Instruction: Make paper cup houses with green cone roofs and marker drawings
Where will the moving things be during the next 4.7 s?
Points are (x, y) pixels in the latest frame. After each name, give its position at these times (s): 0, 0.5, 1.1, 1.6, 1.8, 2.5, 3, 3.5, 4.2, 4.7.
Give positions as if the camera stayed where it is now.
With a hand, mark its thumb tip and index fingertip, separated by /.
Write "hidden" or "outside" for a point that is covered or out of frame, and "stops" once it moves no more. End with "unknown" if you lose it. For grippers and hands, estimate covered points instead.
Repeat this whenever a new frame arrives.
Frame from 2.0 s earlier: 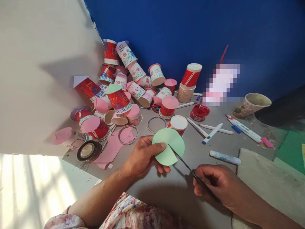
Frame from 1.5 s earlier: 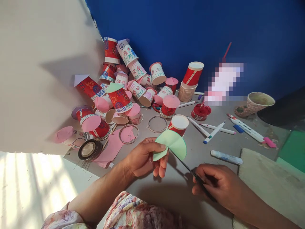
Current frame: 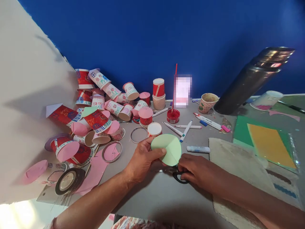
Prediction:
light green paper circle: (167, 149) (175, 148) (172, 156) (176, 162) (175, 164) (176, 168) (178, 174) stops
left hand: (169, 149)/(168, 143) (174, 154)/(171, 148) (173, 152)/(164, 145) (171, 151)/(168, 155) (173, 152)/(169, 154) (176, 155)/(171, 160) (177, 164)/(174, 164) (176, 165)/(171, 169) (175, 164)/(171, 170) (178, 165)/(171, 171)
right hand: (183, 174)/(182, 176) (178, 159)/(179, 160) (177, 160)/(183, 164) (180, 156)/(187, 162) (180, 158)/(185, 164) (179, 163)/(186, 170) (179, 163)/(189, 171) (177, 166)/(186, 172) (179, 165)/(189, 172) (178, 166)/(189, 173)

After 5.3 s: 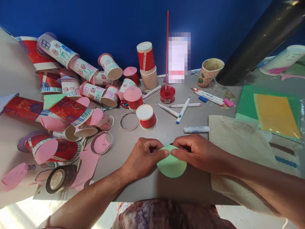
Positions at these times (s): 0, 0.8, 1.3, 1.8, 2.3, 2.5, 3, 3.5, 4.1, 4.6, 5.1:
light green paper circle: (172, 162) (170, 151) (161, 137) (166, 135) (167, 134) (167, 134) (167, 134) (168, 135) (169, 138) (167, 135) (168, 135)
white and blue glue pen: (196, 130) (196, 130) (187, 127) (192, 129) (175, 128) (173, 126) (172, 123) (170, 124) (165, 126) (172, 123) (179, 117)
left hand: (173, 153)/(166, 159) (163, 143)/(163, 138) (163, 147)/(166, 150) (167, 151)/(169, 148) (174, 160)/(170, 148) (175, 160)/(170, 148) (177, 163)/(170, 148) stops
right hand: (172, 151)/(183, 159) (174, 140)/(169, 137) (186, 120)/(183, 123) (199, 127)/(195, 128) (173, 128)/(173, 127) (170, 127)/(171, 126) (170, 125)/(170, 125) (167, 124)/(169, 124) (164, 125)/(166, 126) (170, 125)/(171, 124) (174, 118)/(175, 118)

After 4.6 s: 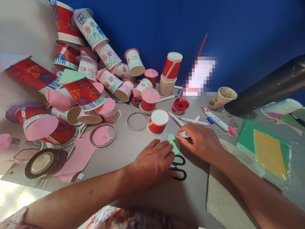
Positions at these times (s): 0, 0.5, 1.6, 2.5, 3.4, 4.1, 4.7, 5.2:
light green paper circle: (173, 144) (174, 144) (171, 146) (175, 153) (175, 157) (177, 161) (176, 159) (173, 158)
white and blue glue pen: (184, 134) (196, 130) (197, 121) (197, 124) stops
left hand: (179, 175)/(173, 158) (178, 174)/(173, 157) (167, 156)/(174, 142) (167, 146)/(169, 134) (168, 146)/(166, 152) (171, 150)/(168, 155) (171, 151)/(166, 159) (170, 152)/(164, 159)
right hand: (180, 135)/(180, 135) (188, 130)/(189, 130) (197, 123)/(197, 119) (181, 142)/(183, 149) (180, 146)/(185, 156) (177, 149)/(178, 154) (178, 144)/(180, 154) (177, 149)/(186, 158)

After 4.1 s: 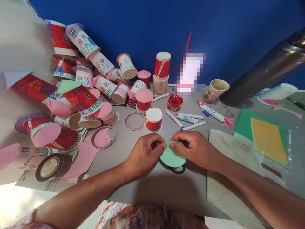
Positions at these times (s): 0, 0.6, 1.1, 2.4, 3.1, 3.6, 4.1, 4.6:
light green paper circle: (173, 155) (172, 153) (169, 152) (167, 150) (170, 146) (173, 135) (169, 140) (172, 144)
right hand: (172, 143)/(173, 149) (171, 139)/(175, 148) (172, 144)/(182, 151) (171, 141)/(184, 150) (174, 136)/(187, 146) (182, 129)/(184, 136) (189, 130)/(177, 126) (175, 134)/(174, 135)

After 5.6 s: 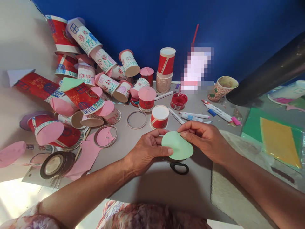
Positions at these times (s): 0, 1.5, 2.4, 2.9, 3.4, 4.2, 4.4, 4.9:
light green paper circle: (177, 146) (175, 146) (172, 138) (173, 146) (172, 150) (172, 155) stops
left hand: (177, 151)/(171, 136) (178, 150)/(179, 148) (169, 137)/(168, 140) (169, 147)/(167, 139) (170, 141)/(162, 153) (174, 149)/(165, 159) (174, 149)/(164, 160) (173, 149)/(161, 161)
right hand: (179, 133)/(178, 134) (180, 135)/(177, 137) (187, 138)/(177, 128) (181, 137)/(185, 145) (175, 143)/(189, 153) (175, 145)/(183, 155) (175, 146)/(184, 156) (174, 146)/(184, 157)

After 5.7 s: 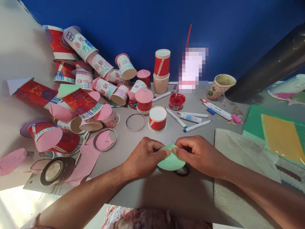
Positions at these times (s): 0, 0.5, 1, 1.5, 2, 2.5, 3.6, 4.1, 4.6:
light green paper circle: (171, 158) (172, 156) (170, 151) (170, 146) (169, 150) (171, 152) stops
left hand: (170, 153)/(164, 164) (171, 153)/(163, 162) (169, 143)/(167, 149) (171, 145)/(170, 140) (168, 143)/(162, 152) (166, 144)/(164, 149) (171, 146)/(162, 152) stops
right hand: (174, 149)/(183, 159) (175, 146)/(184, 156) (176, 140)/(181, 147) (179, 137)/(179, 141) (176, 142)/(181, 150) (177, 140)/(176, 145) (177, 140)/(179, 149) stops

